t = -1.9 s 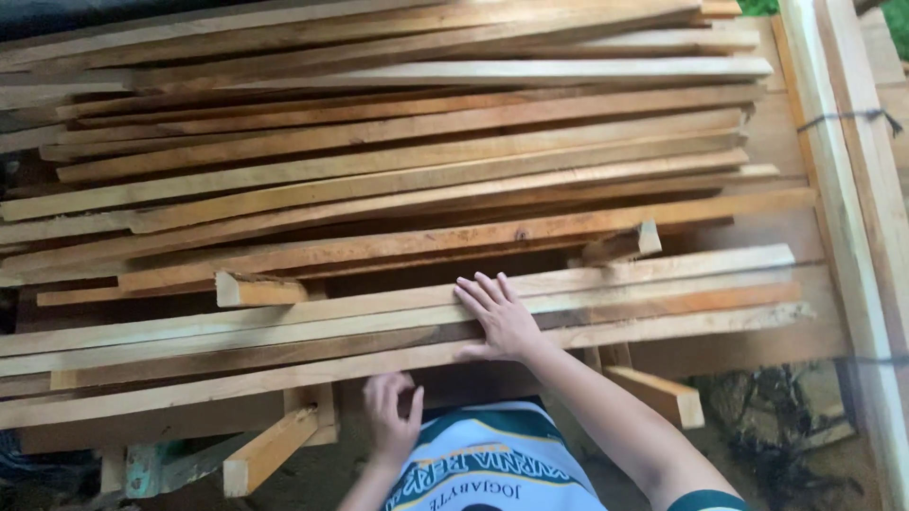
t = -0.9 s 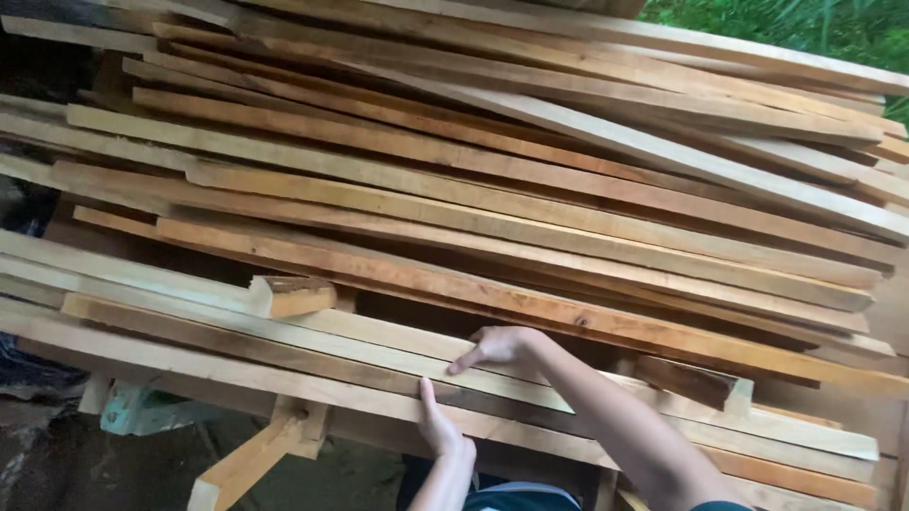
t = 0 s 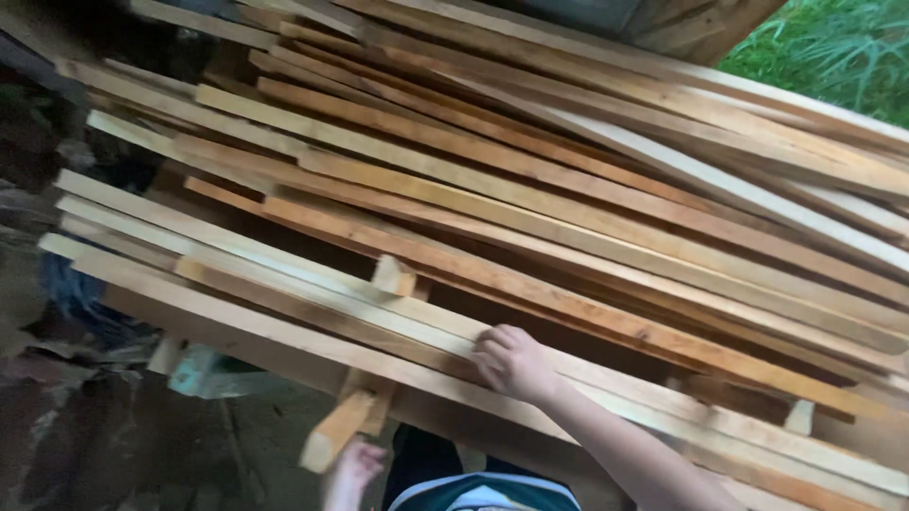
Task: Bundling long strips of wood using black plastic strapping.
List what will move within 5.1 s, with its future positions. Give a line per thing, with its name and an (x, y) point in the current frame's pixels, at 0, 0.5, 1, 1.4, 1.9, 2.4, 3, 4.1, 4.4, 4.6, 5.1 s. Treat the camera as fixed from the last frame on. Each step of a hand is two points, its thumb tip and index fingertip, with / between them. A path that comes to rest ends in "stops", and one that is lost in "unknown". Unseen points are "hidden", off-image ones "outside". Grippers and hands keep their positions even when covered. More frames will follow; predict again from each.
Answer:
bundle of long wood strips: (476, 366) (435, 366) (425, 358) (462, 373) (456, 372) (459, 369) (425, 362) (438, 381) (460, 381) (467, 373) (481, 375)
right hand: (476, 357)/(475, 354) (285, 288)/(317, 279) (243, 249)/(304, 273) unknown

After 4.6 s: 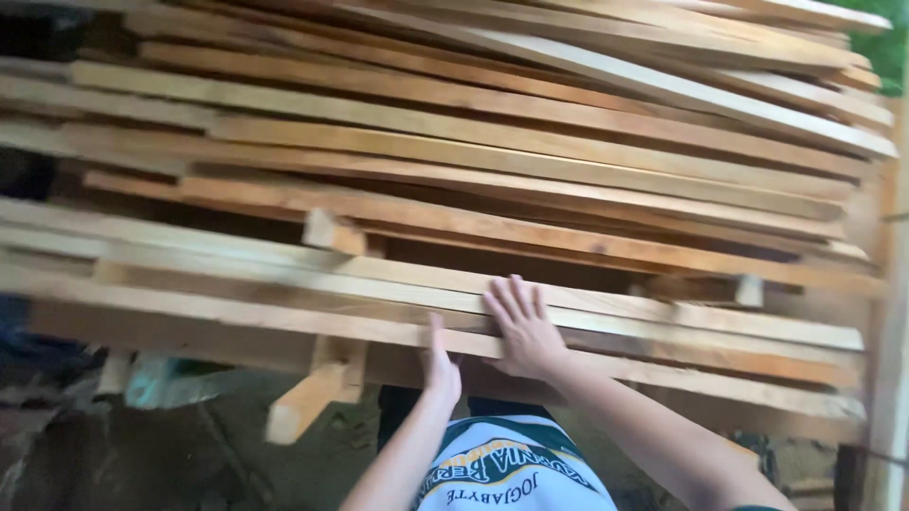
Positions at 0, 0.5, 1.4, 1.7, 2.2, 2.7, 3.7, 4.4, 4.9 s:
bundle of long wood strips: (447, 312) (454, 310) (447, 324) (453, 321) (448, 313) (452, 315) (454, 320) (425, 324) (427, 322)
left hand: (435, 306)/(426, 319) (427, 283)/(430, 315) (413, 326)/(428, 326) (419, 325)/(432, 327) (430, 298)/(428, 320) (457, 308)/(456, 326) (407, 324)/(418, 318) (235, 351)/(267, 354) (250, 305)/(274, 322)
right hand: (490, 366)/(485, 294) (488, 365)/(480, 279) (457, 299)/(469, 279) (455, 284)/(467, 284) (458, 284)/(481, 282) (483, 295)/(501, 290) (425, 283)/(442, 285) (281, 303)/(277, 262) (219, 270)/(280, 264)

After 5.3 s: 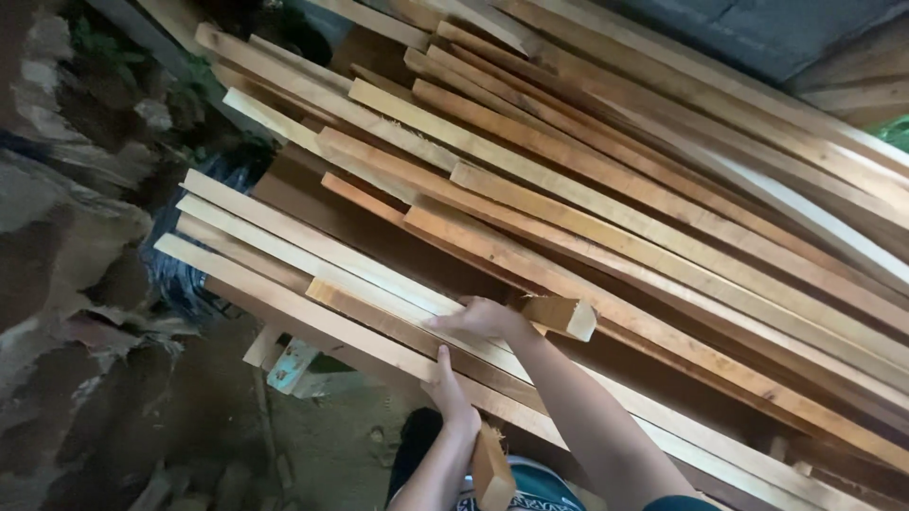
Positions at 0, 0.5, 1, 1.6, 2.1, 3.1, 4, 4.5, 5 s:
bundle of long wood strips: (596, 417) (582, 412) (569, 396) (569, 396) (569, 396) (569, 396) (584, 400) (573, 397) (579, 408)
black plastic strap: hidden hidden hidden (240, 304) (221, 304) (232, 315) (495, 336) (484, 332) (489, 368)
left hand: (442, 349)/(430, 375) (366, 363)/(382, 359) (196, 296)/(195, 293) (196, 284)/(157, 242) (199, 294)/(160, 246) (279, 377)/(282, 391) (397, 349)/(414, 335) (398, 357)/(413, 343) (426, 391)/(435, 409)
right hand: (433, 326)/(457, 318) (421, 312)/(432, 280) (173, 337)/(192, 320) (254, 290)/(255, 287) (224, 314)/(228, 311) (215, 323)/(223, 319) (448, 283)/(448, 283) (431, 287)/(450, 291) (502, 351)/(480, 326)

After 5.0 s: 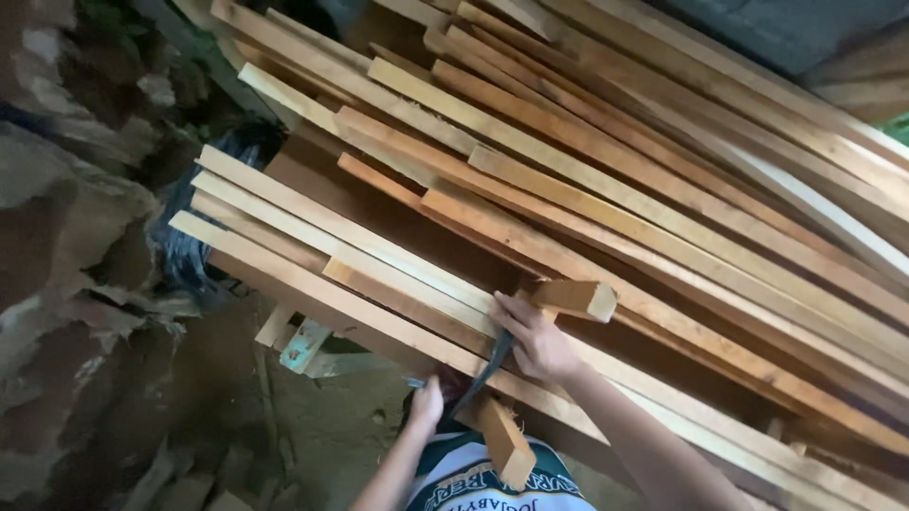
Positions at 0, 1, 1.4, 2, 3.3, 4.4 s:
black plastic strap: (497, 355) (487, 342) (496, 335) (481, 306) (476, 299) (519, 308)
left hand: (432, 377)/(440, 395) (428, 373)/(442, 389) (425, 388)/(421, 418) (491, 304)/(484, 315) (492, 303)/(486, 324) (518, 351)/(499, 381)
right hand: (514, 338)/(493, 312) (501, 319)/(504, 305) (506, 284)/(508, 295) (492, 324)/(502, 244) (503, 317)/(496, 292) (498, 303)/(507, 297)

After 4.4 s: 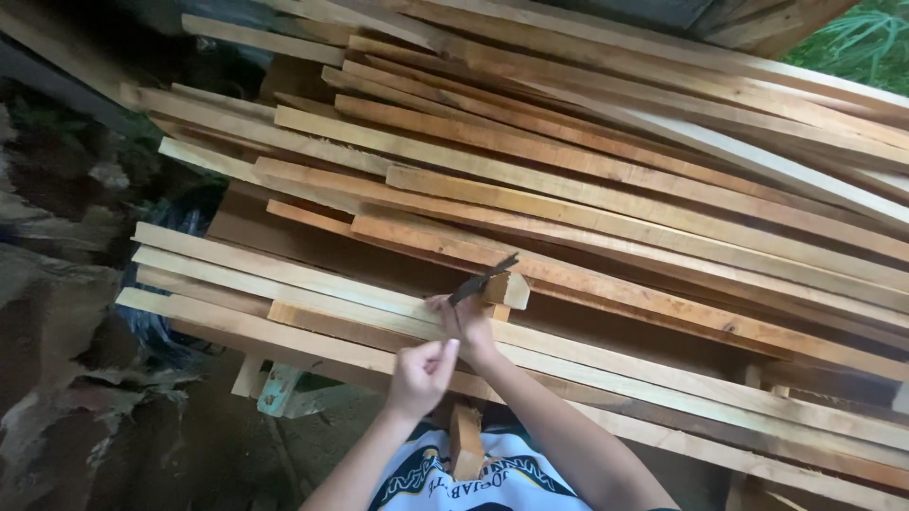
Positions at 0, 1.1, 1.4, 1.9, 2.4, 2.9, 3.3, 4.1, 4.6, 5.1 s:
black plastic strap: (454, 304) (436, 334) (445, 335) (442, 322) (437, 307) (431, 325) (435, 318) (429, 312) (429, 323) (432, 312)
left hand: (455, 346)/(441, 379) (465, 254)/(460, 286) (485, 247)/(475, 276) (455, 258)/(437, 242) (450, 303)/(452, 305) (426, 325)/(439, 330) (418, 309)/(434, 308) (437, 314)/(434, 311) (438, 316)/(434, 313) (427, 307)/(430, 315)
right hand: (439, 304)/(446, 296) (443, 308)/(445, 320) (448, 320)/(448, 328) (448, 325)/(451, 334) (440, 317)/(453, 331) (443, 312)/(450, 325) (440, 313)/(442, 313) (441, 316)/(435, 309) (445, 321)/(441, 317) (446, 303)/(436, 298)

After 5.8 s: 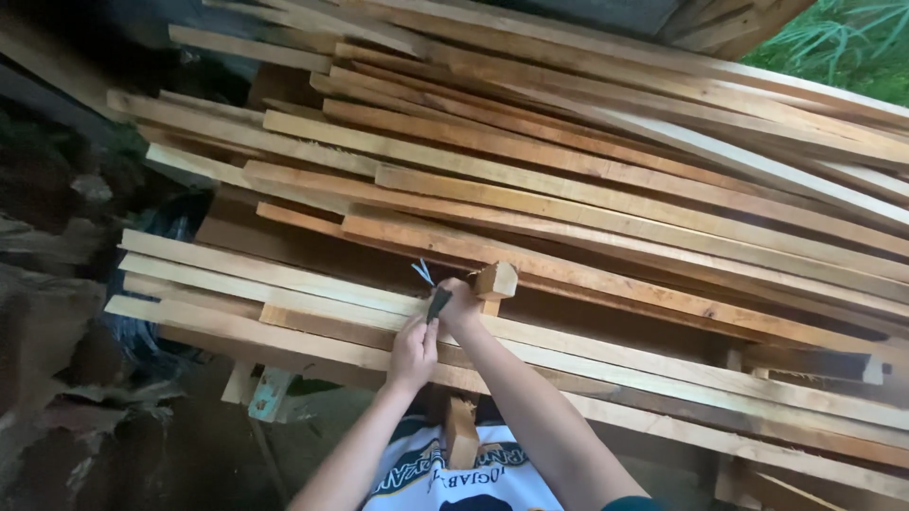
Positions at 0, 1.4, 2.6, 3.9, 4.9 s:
black plastic strap: (433, 309) (424, 313) (422, 327) (436, 301) (440, 304)
left hand: (437, 318)/(439, 338) (415, 323)/(427, 327) (424, 324)/(424, 311) (438, 303)/(436, 319) (440, 310)/(439, 322)

